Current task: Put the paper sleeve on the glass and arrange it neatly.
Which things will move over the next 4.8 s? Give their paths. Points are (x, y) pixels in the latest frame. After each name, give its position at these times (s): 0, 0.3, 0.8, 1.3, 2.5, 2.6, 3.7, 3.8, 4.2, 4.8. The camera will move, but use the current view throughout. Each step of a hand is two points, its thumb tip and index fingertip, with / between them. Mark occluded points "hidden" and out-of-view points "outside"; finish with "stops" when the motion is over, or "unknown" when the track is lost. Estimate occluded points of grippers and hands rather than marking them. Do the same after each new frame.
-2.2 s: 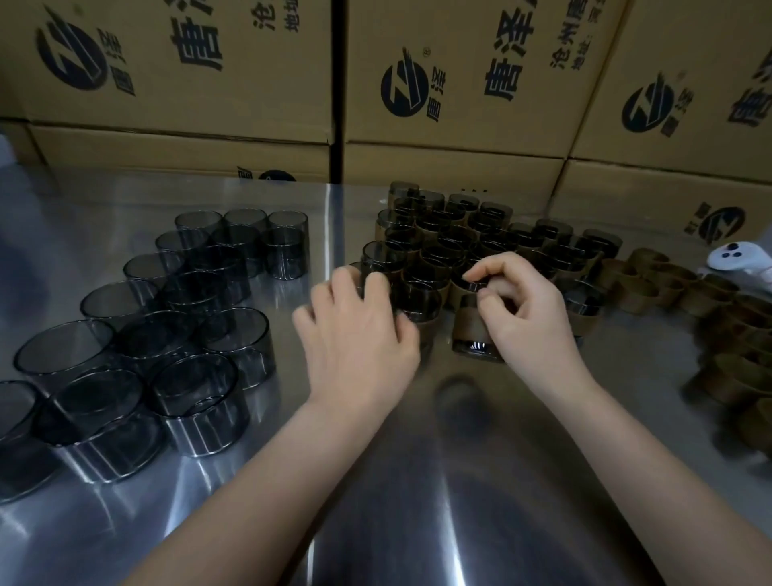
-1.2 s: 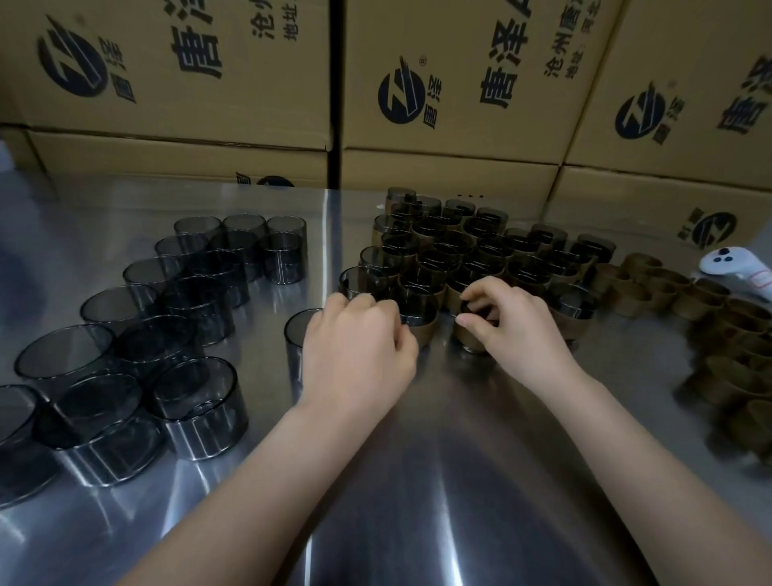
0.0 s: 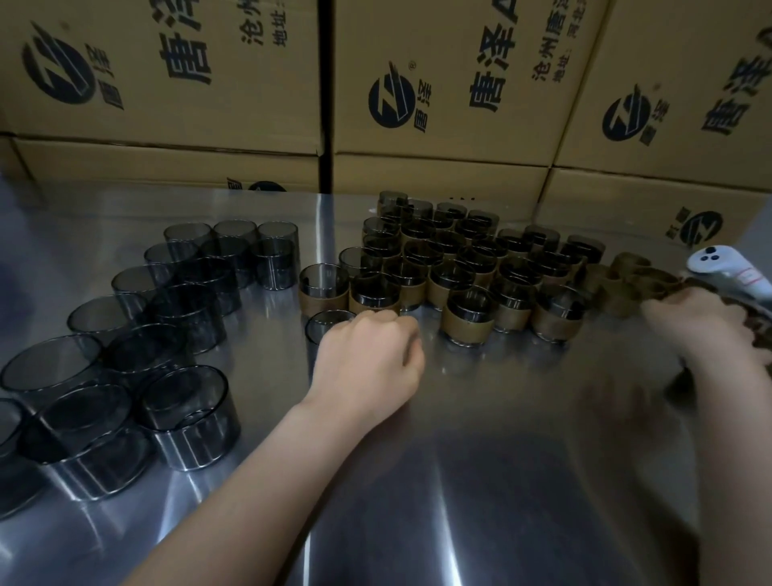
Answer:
smoky glass cup: (335, 347) (371, 349) (385, 345) (389, 344) (411, 330) (410, 330) (413, 327) stops
brown paper sleeve: hidden hidden (644, 368) (630, 364) (470, 301) (465, 301) (424, 320) stops
left hand: (416, 333)/(415, 332) (454, 365)/(455, 363) (429, 369)/(430, 332) (419, 347)/(432, 332) (420, 312)/(420, 284) (416, 309)/(423, 288) (431, 334)/(425, 293) (431, 334)/(426, 292) (430, 334)/(428, 292) (426, 336)/(416, 283)
right hand: (644, 302)/(666, 316) (636, 315)/(668, 323) (628, 314)/(623, 315) (636, 327)/(633, 329) (476, 280)/(467, 308) (472, 279)/(448, 292) (441, 297)/(421, 288) (442, 296)/(423, 288) (439, 297)/(428, 291) (447, 286)/(424, 293)

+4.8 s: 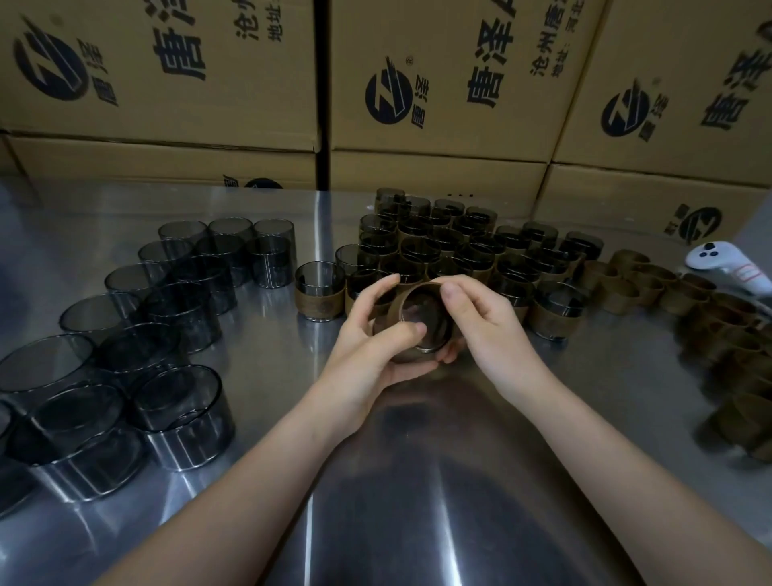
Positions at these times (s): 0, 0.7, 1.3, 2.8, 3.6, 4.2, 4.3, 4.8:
smoky glass cup: (411, 324) (422, 322) (433, 315) (428, 371) (432, 370) (441, 359) (437, 362) (434, 367)
brown paper sleeve: (422, 315) (426, 317) (437, 310) (427, 355) (430, 359) (442, 361) (437, 364) (433, 368)
left hand: (422, 334)/(412, 280) (421, 329)/(417, 285) (416, 298)/(428, 289) (388, 284)/(409, 339) (403, 286)/(418, 346) (414, 292)/(449, 316) (412, 294)/(444, 316) (401, 292)/(456, 330)
right hand: (443, 284)/(420, 291) (446, 286)/(415, 296) (469, 267)/(425, 283) (447, 278)/(425, 322) (449, 268)/(427, 319) (459, 293)/(429, 311) (442, 302)/(420, 316) (441, 293)/(418, 329)

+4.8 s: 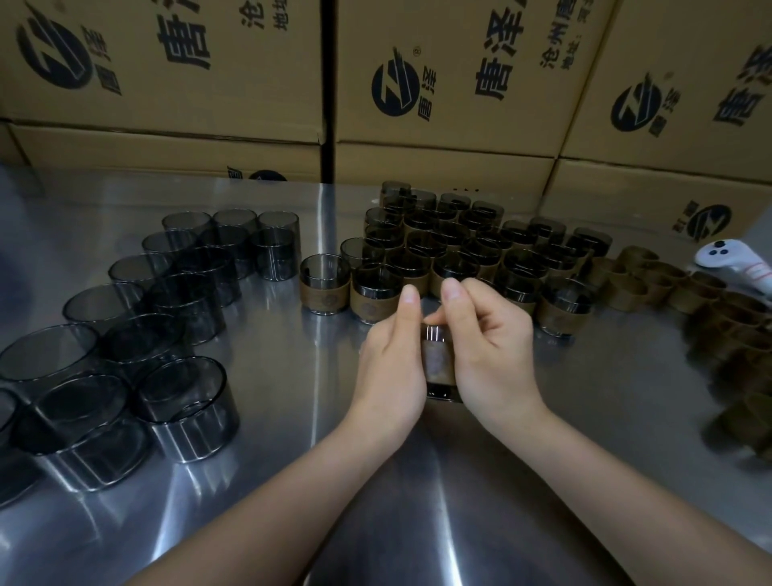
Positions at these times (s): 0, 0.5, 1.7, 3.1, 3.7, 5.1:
smoky glass cup: (442, 361) (425, 343) (438, 327) (452, 304) stops
brown paper sleeve: (440, 362) (425, 346) (433, 335) (454, 316) stops
smoky glass cup: (188, 410) (188, 410) (188, 410) (410, 349) (393, 343) (415, 320)
left hand: (409, 285)/(464, 325) (390, 280)/(419, 306) (387, 348)/(326, 321) (446, 371)/(449, 353) (422, 358)/(434, 329) (440, 307)/(414, 293)
right hand: (450, 286)/(426, 323) (410, 318)/(404, 310) (423, 325)/(443, 335) (635, 247)/(622, 247) (647, 256)/(624, 275) (502, 262)/(505, 266)

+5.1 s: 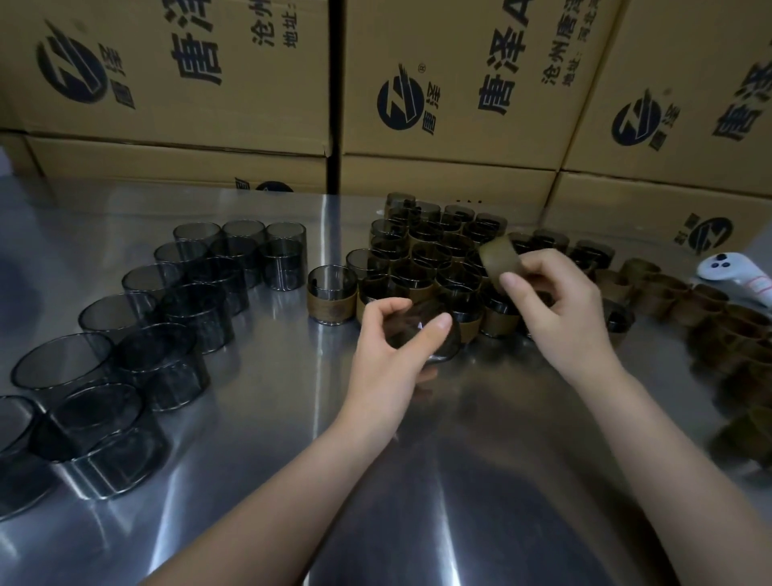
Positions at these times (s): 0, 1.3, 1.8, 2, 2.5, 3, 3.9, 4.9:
smoky glass cup: (423, 332) (409, 346) (415, 343) (415, 342) (418, 338) (417, 333) (429, 314) (451, 323)
brown paper sleeve: (505, 265) (442, 317) (431, 309) (430, 309) (431, 317) (429, 318) (432, 309) (452, 320)
left hand: (447, 319)/(421, 305) (413, 287)/(432, 299) (420, 311)/(436, 308) (421, 313)/(428, 306) (432, 331)/(420, 303) (435, 336)/(422, 303) (427, 314)/(426, 286) (431, 324)/(430, 290)
right hand: (507, 275)/(510, 279) (431, 344)/(414, 297) (424, 335)/(427, 266) (429, 331)/(426, 266) (445, 333)/(432, 272) (453, 334)/(433, 279) (459, 297)/(433, 287) (489, 271)/(452, 287)

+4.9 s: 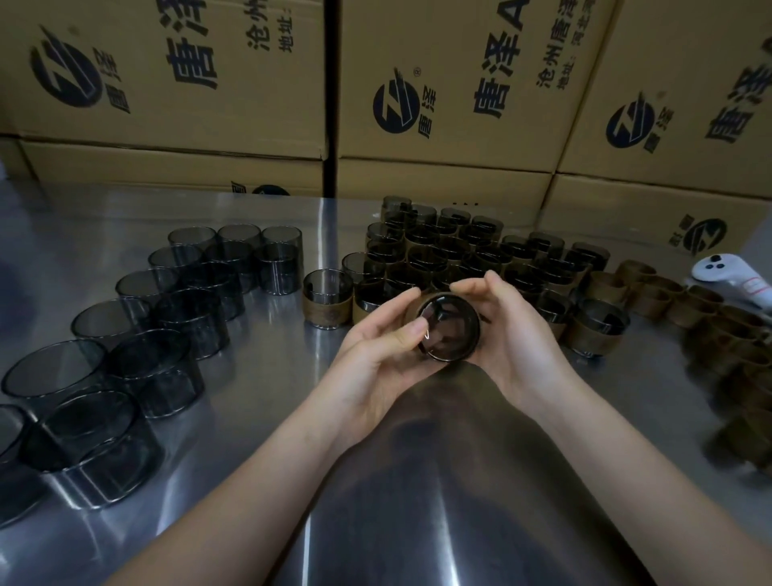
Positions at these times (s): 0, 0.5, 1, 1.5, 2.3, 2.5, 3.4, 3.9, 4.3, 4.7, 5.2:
smoky glass cup: (446, 327) (437, 371) (420, 386) (427, 386) (450, 366) (441, 359) (432, 359) (453, 339) (464, 323) (457, 325) (457, 325)
brown paper sleeve: (448, 324) (437, 350) (421, 364) (426, 370) (451, 369) (441, 362) (428, 368) (448, 349) (458, 333) stops
smoky glass cup: (193, 324) (193, 324) (193, 324) (193, 324) (193, 324) (193, 324) (193, 324) (201, 324) (267, 334) (323, 336) (375, 349)
left hand: (426, 328)/(425, 294) (410, 298)/(455, 332) (391, 300)/(432, 344) (397, 297)/(428, 351) (445, 328)/(448, 322) (462, 353)/(441, 315) (345, 318)/(325, 284) (310, 320)/(261, 293) (324, 317)/(296, 290) (362, 321)/(361, 303) (410, 353)/(415, 339)
right hand: (484, 274)/(447, 291) (455, 297)/(425, 318) (436, 304)/(419, 331) (438, 292)/(429, 340) (486, 294)/(444, 310) (465, 298)/(437, 314) (416, 341)/(421, 329) (437, 324)/(443, 309) (454, 309)/(467, 292) (617, 282)/(623, 272) (667, 341)/(717, 350)

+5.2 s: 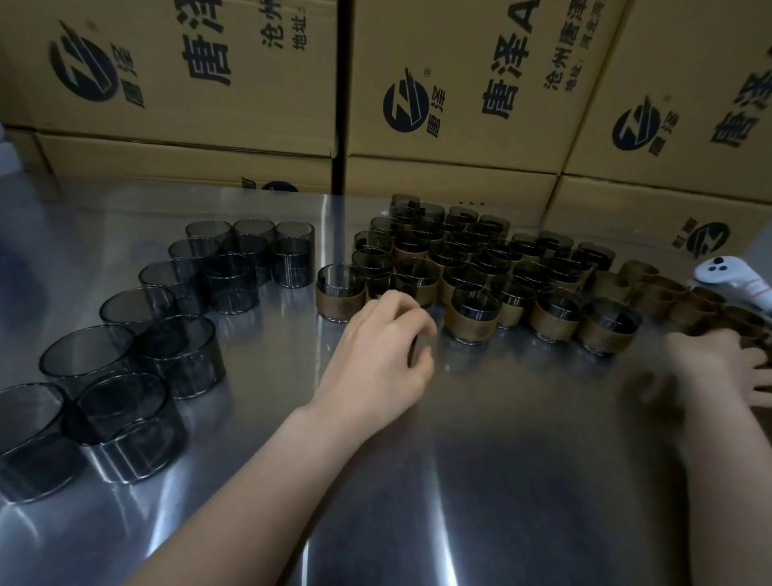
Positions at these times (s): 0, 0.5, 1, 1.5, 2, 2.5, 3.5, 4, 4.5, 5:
smoky glass cup: (392, 338) (388, 337) (411, 321) (409, 323) (408, 323) (406, 328) (413, 321) (421, 304) (426, 302) (428, 300)
brown paper sleeve: hidden (668, 376) (590, 276) (490, 292) (451, 289) (433, 303) (422, 309) (424, 298) (425, 304) (426, 307)
left hand: (424, 345)/(428, 331) (415, 346)/(416, 309) (391, 291)/(418, 287) (421, 310)/(408, 298) (412, 299)/(420, 292) (411, 292)/(428, 298) (423, 327)/(422, 290) (413, 308)/(419, 286) (409, 301)/(412, 281) (403, 299)/(413, 277)
right hand: (670, 339)/(719, 348) (650, 333)/(669, 333) (602, 257)/(607, 244) (512, 279)/(495, 253) (458, 305)/(456, 268) (424, 325)/(413, 308) (446, 325)/(439, 272) (453, 291)/(425, 285) (456, 296)/(435, 279) (457, 295)/(431, 275)

